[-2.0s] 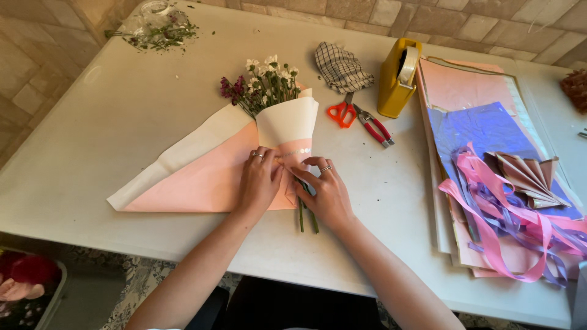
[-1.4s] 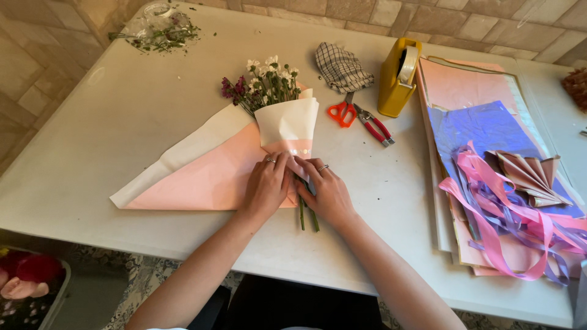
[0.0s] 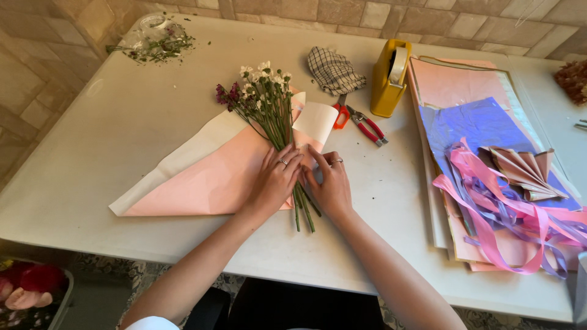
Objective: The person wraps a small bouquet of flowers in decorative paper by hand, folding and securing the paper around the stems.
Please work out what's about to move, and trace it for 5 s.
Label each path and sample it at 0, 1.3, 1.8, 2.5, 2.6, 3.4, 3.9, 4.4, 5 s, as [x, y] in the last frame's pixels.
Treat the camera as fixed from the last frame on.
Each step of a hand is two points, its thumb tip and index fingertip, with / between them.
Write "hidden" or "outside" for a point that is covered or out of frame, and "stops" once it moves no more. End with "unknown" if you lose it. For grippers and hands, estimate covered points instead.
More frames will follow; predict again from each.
left hand: [299, 170]/[304, 156] [293, 163]/[286, 148] [291, 158]/[273, 141] [290, 154]/[273, 139] [283, 153]/[269, 143] [276, 145]/[280, 124] [285, 161]/[259, 130] [285, 159]/[253, 125] [291, 159]/[254, 119]
right hand: [307, 169]/[309, 149] [321, 152]/[319, 149] [310, 142]/[316, 138] [291, 153]/[304, 144] [287, 154]/[300, 149] [295, 149]/[302, 141] [290, 155]/[292, 132] [287, 163]/[289, 132] [295, 154]/[300, 132]

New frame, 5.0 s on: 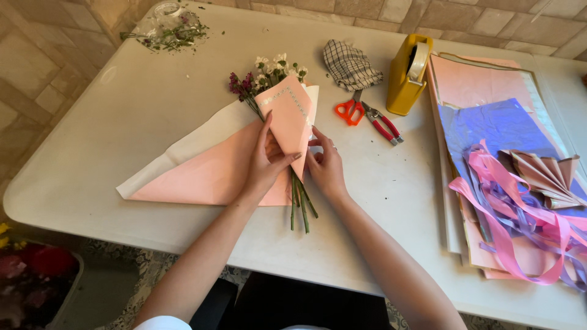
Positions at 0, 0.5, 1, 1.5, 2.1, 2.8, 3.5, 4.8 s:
pink and white wrapping paper: [240, 157] [242, 157] [241, 156] [252, 157] [249, 158] [252, 156] [248, 155] [241, 157]
left hand: [305, 155]/[269, 112] [305, 151]/[274, 111] [278, 142]/[256, 118] [260, 84]/[261, 81] [292, 99]/[306, 89] [298, 97]/[304, 90] [235, 120]/[224, 114] [291, 136]/[289, 137]
right hand: [309, 150]/[315, 128] [309, 141]/[306, 143] [297, 153]/[296, 138] [296, 157]/[299, 129] [305, 156]/[302, 148] [305, 153]/[301, 136] [302, 156]/[300, 135] [308, 152]/[307, 144]

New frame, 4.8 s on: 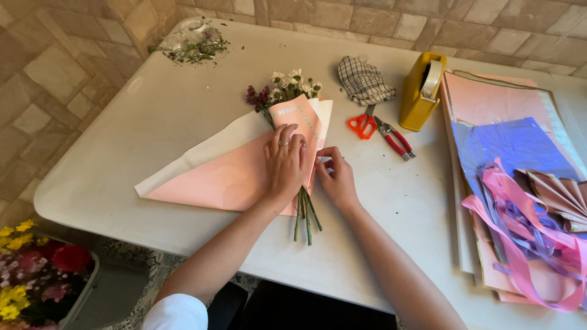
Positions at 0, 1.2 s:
left hand: [303, 146]/[301, 146] [304, 147]/[292, 123]
right hand: [319, 161]/[319, 154] [307, 166]/[308, 156]

